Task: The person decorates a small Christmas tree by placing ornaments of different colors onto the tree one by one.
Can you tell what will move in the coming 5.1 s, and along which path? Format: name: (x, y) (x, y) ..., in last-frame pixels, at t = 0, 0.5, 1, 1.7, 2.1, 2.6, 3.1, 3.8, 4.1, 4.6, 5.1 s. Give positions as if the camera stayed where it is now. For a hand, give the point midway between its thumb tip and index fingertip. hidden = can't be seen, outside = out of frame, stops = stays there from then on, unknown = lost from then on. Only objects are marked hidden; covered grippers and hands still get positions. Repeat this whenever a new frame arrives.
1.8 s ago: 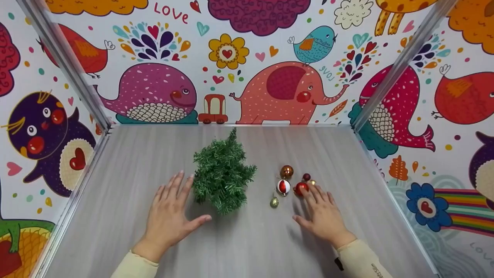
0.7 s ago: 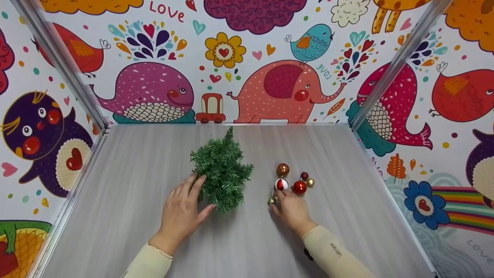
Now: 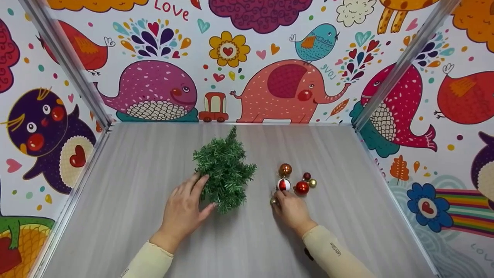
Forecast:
small gold ball ornament: (273, 202) (274, 201) (275, 202) (266, 205) (255, 210) (245, 214) (239, 217) (236, 221) (236, 221) (235, 221) (231, 219)
left hand: (211, 193) (211, 194) (211, 194) (212, 193) (212, 193) (213, 193) (220, 201) (229, 214) stops
right hand: (274, 204) (275, 204) (276, 207) (267, 211) (255, 215) (246, 219) (240, 220) (237, 224) (237, 224) (239, 224) (234, 220)

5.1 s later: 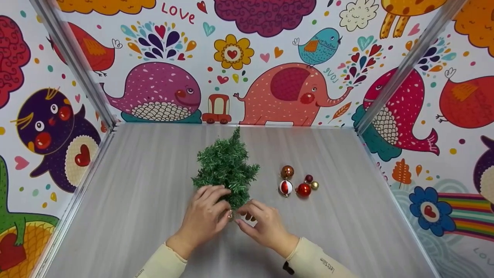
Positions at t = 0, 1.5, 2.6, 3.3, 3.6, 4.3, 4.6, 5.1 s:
left hand: (229, 213) (229, 216) (222, 217) (223, 211) (222, 213) (221, 212) (224, 210) (225, 200)
right hand: (236, 220) (235, 220) (235, 220) (236, 214) (235, 216) (235, 216) (236, 216) (264, 212)

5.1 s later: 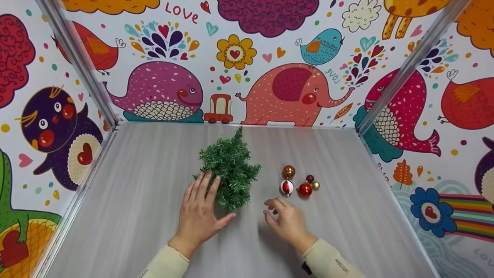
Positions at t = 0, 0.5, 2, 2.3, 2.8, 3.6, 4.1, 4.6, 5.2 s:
shiny red ball ornament: (305, 189) (305, 189) (304, 190) (304, 190) (304, 190) (304, 190) (306, 189) (300, 188) (271, 194)
left hand: (226, 199) (226, 199) (219, 200) (215, 199) (211, 197) stops
right hand: (266, 212) (296, 197) (304, 193) (304, 193) (305, 193) (304, 193) (304, 192) (299, 192) (271, 199)

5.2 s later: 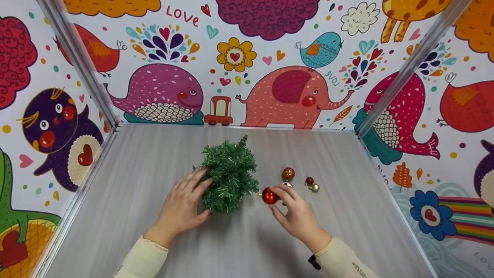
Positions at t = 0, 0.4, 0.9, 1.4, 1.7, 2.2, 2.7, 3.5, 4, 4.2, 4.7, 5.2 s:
shiny red ball ornament: (270, 195) (256, 200) (247, 203) (242, 205) (240, 208) (240, 210) (240, 211) (234, 221) (232, 219) (230, 217) (229, 212) (230, 217)
left hand: (211, 199) (211, 198) (212, 198) (225, 209) (225, 210) (223, 210) (224, 211) (227, 211) (221, 210) (219, 204) (219, 196) (219, 198)
right hand: (270, 200) (257, 204) (248, 207) (243, 209) (242, 212) (242, 213) (242, 213) (231, 212) (235, 207) (236, 204) (234, 198) (234, 203)

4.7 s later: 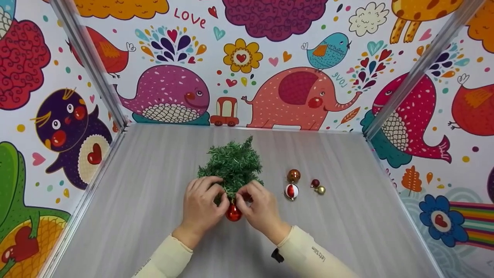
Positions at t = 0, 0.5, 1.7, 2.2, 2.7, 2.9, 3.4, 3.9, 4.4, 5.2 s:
left hand: (223, 197) (224, 198) (225, 196) (224, 195) (223, 195) (223, 196) (223, 196) (223, 196) (220, 195) (213, 193)
right hand: (238, 199) (238, 204) (249, 203) (269, 210) (283, 208) (291, 203) (298, 194) (291, 193) stops

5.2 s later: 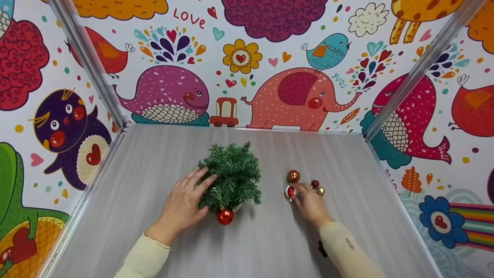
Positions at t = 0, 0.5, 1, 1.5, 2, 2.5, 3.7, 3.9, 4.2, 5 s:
red and white ball ornament: (291, 192) (290, 192) (291, 192) (291, 192) (290, 192) (283, 192) (266, 196) (264, 197) (261, 198) (258, 199)
left hand: (212, 194) (208, 192) (207, 192) (206, 192) (206, 192) (206, 192) (207, 192) (207, 192) (213, 195) (238, 212)
right hand: (291, 195) (291, 195) (292, 195) (292, 195) (291, 194) (283, 196) (268, 200) (266, 201) (263, 202) (259, 203)

